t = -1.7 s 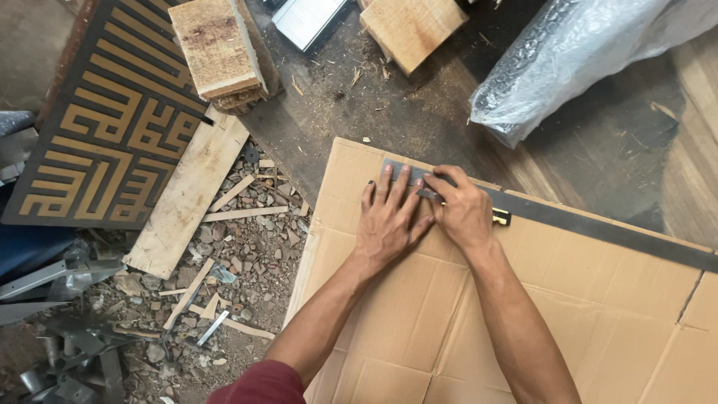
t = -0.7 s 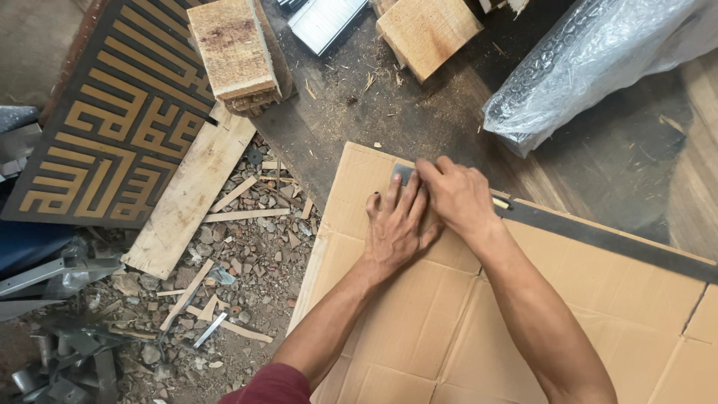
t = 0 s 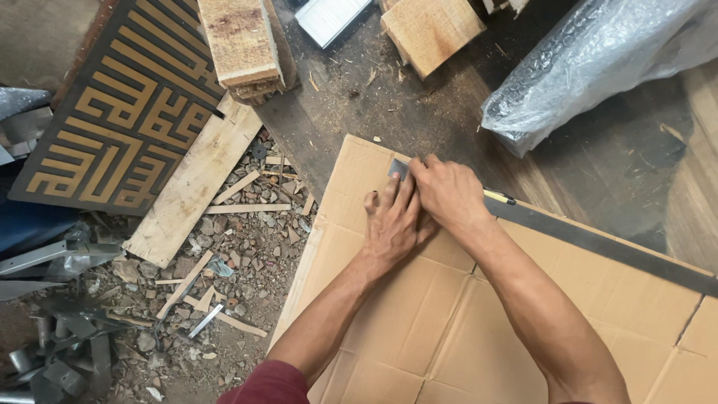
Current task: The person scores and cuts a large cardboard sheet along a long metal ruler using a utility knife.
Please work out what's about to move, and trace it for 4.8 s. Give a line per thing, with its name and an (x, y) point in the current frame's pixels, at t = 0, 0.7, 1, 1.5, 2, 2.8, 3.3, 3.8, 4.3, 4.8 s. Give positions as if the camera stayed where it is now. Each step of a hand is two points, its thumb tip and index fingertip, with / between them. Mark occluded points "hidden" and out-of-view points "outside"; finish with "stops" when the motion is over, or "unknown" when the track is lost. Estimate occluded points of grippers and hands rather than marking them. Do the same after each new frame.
long metal ruler: (578, 237) (595, 245) (611, 253) (607, 252) (618, 258) (621, 256) (630, 262) (655, 271) (660, 271) (676, 277)
yellow and black utility knife: (471, 189) (488, 188) (485, 183) (485, 182) (513, 197) (531, 204) (547, 213) (564, 221) (584, 229) (611, 244)
left hand: (437, 219)/(422, 185) (454, 233)/(422, 182) (453, 228)/(423, 182) (453, 231)/(422, 183) (467, 254)/(436, 191) (474, 273)/(456, 197) (485, 280)/(473, 205) (497, 294)/(492, 209) (508, 291)/(493, 213) (526, 306)/(515, 221)
right hand: (426, 177)/(418, 171) (444, 178)/(437, 176) (441, 170)/(434, 171) (441, 171)/(434, 168) (471, 185)/(461, 183) (492, 193)/(480, 190) (510, 202)/(497, 199) (526, 208)/(512, 205) (547, 216)/(531, 214) (574, 225)/(569, 219)

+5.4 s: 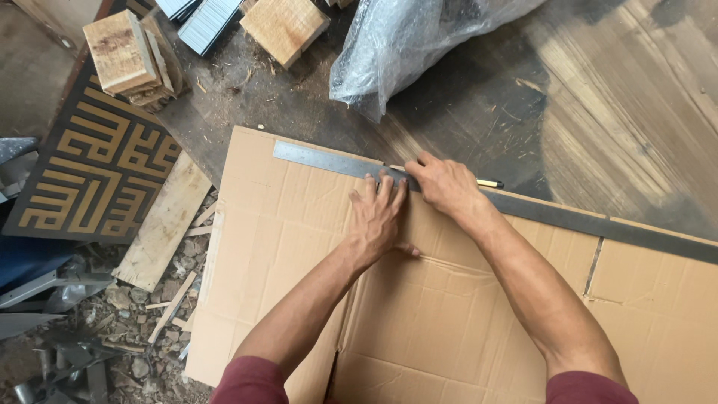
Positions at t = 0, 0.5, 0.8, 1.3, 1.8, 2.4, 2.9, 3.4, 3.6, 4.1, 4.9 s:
long metal ruler: (527, 210) (534, 212) (535, 213) (544, 215) (549, 216) (555, 216) (567, 219) (573, 220) (559, 217) (567, 260) (556, 284)
yellow and black utility knife: (458, 178) (479, 187) (481, 187) (502, 193) (530, 198) (543, 199) (563, 209) (575, 216) (571, 238) (560, 267) (521, 292)
left hand: (417, 260)/(403, 183) (423, 252)/(404, 184) (430, 259)/(409, 188) (436, 261)/(426, 189) (412, 233)/(463, 187) (464, 280)/(473, 202) (474, 271)/(474, 204) (474, 269)/(475, 204) (473, 268)/(474, 203) (472, 263)/(464, 222) (434, 270)/(423, 234)
right hand: (422, 172)/(413, 173) (448, 178)/(435, 179) (450, 180)/(437, 179) (467, 184)/(458, 185) (486, 190)/(482, 192) (496, 189)/(494, 193) (516, 197)/(513, 200) (529, 203)/(528, 203) (521, 218)/(529, 206) (505, 251)/(524, 238) (479, 263)/(500, 256)

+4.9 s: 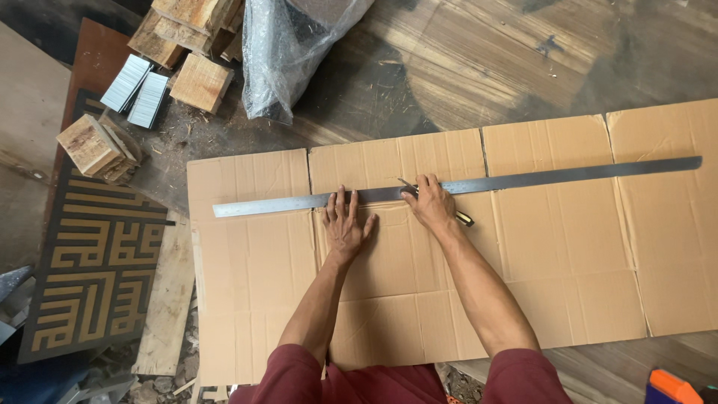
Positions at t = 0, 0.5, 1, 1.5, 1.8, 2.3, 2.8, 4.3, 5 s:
long metal ruler: (460, 186) (445, 197) (437, 202) (448, 197) (516, 172) (512, 151) (519, 162) (528, 129) (524, 152)
yellow and black utility knife: (442, 204) (422, 218) (416, 223) (426, 214) (504, 190) (531, 171) (563, 177) (500, 152) (494, 157)
left hand: (375, 216)/(355, 192) (356, 224)/(338, 200) (351, 227)/(333, 202) (352, 223)/(336, 198) (395, 206)/(372, 176) (407, 183)/(371, 148) (390, 202)/(358, 167) (453, 186)/(433, 151) (449, 188)/(429, 149)
right hand: (404, 196)/(417, 186) (385, 207)/(400, 197) (380, 211)/(396, 200) (385, 206)/(403, 199) (456, 176)/(477, 173) (489, 161)/(511, 149) (516, 164)/(537, 161) (459, 149)/(477, 138) (451, 158)/(460, 145)

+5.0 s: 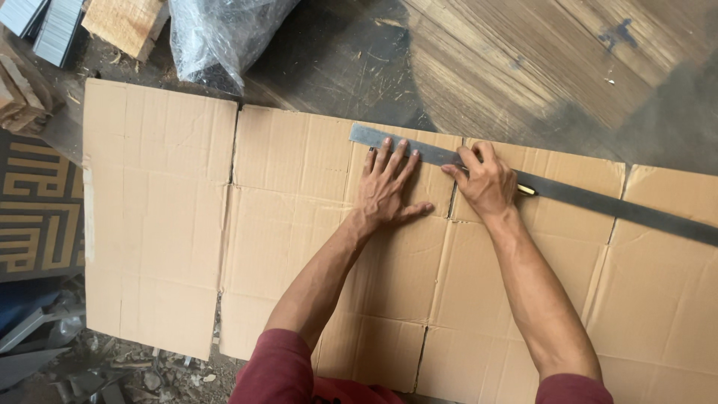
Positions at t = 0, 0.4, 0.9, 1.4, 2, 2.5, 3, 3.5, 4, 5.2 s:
long metal ruler: (536, 185) (531, 163) (518, 157) (506, 151) (507, 149) (518, 152) (571, 163) (582, 165) (576, 162) (511, 151)
yellow and black utility knife: (497, 180) (501, 171) (453, 173) (452, 170) (451, 170) (452, 170) (534, 197) (574, 199) (567, 187) (423, 126)
left hand: (430, 209)/(416, 152) (425, 212)/(412, 149) (418, 194)/(389, 140) (415, 192)/(390, 138) (415, 188)/(389, 136) (419, 191)/(399, 136) (470, 197)/(453, 149) (507, 194)/(502, 160) (468, 177)/(439, 140) (421, 174)/(388, 135)
right hand: (443, 169)/(459, 152) (448, 161)/(464, 148) (411, 151)/(429, 136) (411, 148)/(430, 136) (411, 147)/(429, 134) (411, 148)/(430, 133) (517, 178)/(530, 155) (548, 172)/(558, 155) (540, 170)/(556, 146) (386, 127)/(385, 128)

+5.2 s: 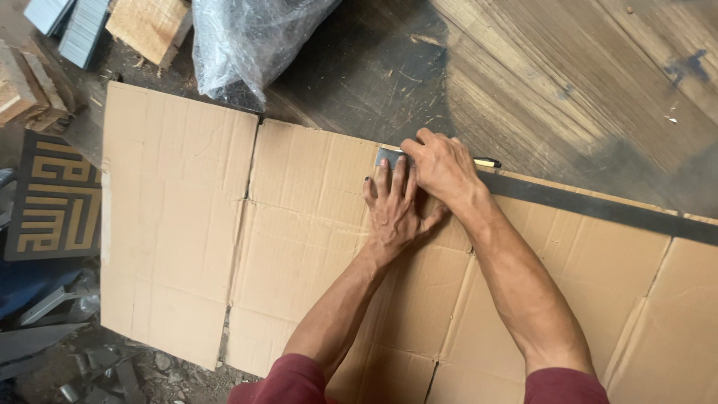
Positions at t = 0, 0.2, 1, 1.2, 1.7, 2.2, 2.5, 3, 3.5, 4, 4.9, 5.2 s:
long metal ruler: (550, 196) (555, 197) (579, 207) (585, 209) (595, 210) (600, 210) (614, 214) (620, 217) (626, 216) (633, 218) (643, 219) (634, 217)
yellow and black utility knife: (453, 158) (454, 157) (524, 177) (537, 182) (543, 183) (556, 185) (575, 190) (581, 194) (607, 200) (609, 202) (654, 216) (663, 215)
left hand: (445, 209)/(414, 164) (445, 210)/(414, 166) (457, 246)/(423, 174) (459, 255)/(434, 175) (468, 260)/(436, 191) (483, 249)/(467, 183) (495, 261)/(492, 184) (512, 271)/(507, 195) (508, 269)/(512, 196) (520, 275)/(525, 203) (529, 281)/(548, 205) (525, 279)/(548, 204)
right hand: (412, 157)/(410, 157) (416, 154)/(410, 157) (482, 174)/(478, 175) (493, 177)/(489, 177) (505, 176)/(494, 179) (516, 176)/(506, 182) (537, 180)/(524, 186) (540, 185)/(530, 189) (564, 190)/(552, 195) (566, 191)/(556, 195) (611, 201)/(597, 206) (617, 201)/(603, 207)

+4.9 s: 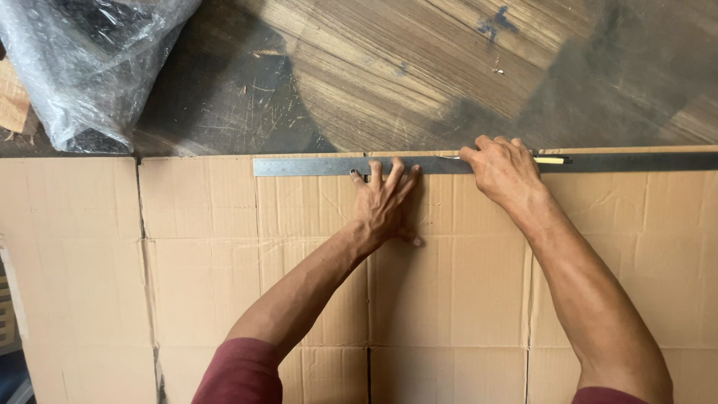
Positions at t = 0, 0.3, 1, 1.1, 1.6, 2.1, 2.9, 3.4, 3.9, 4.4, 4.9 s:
long metal ruler: (491, 164) (485, 164) (524, 166) (533, 172) (542, 208) (463, 244) (393, 275) (366, 327) (385, 322) (458, 336) (613, 399)
yellow and black utility knife: (513, 159) (519, 157) (505, 189) (502, 192) (485, 227) (399, 266) (317, 259) (257, 299) (261, 339) (392, 369) outside
left hand: (418, 247)/(415, 173) (416, 246)/(415, 172) (418, 247)/(413, 176) (418, 248)/(410, 186) (380, 255)/(367, 211) (306, 290)/(287, 237) (202, 323)/(176, 269) (160, 325)/(132, 303) (179, 347)/(164, 328) (326, 400)/(330, 379) outside
right hand: (474, 156)/(469, 163) (479, 155)/(474, 163) (481, 172)/(476, 160) (474, 176)/(471, 163) (448, 208)/(458, 191) (346, 256)/(375, 226) (282, 249)/(293, 238) (195, 314)/(224, 283) (187, 333)/(241, 279) (377, 357)/(412, 348) outside

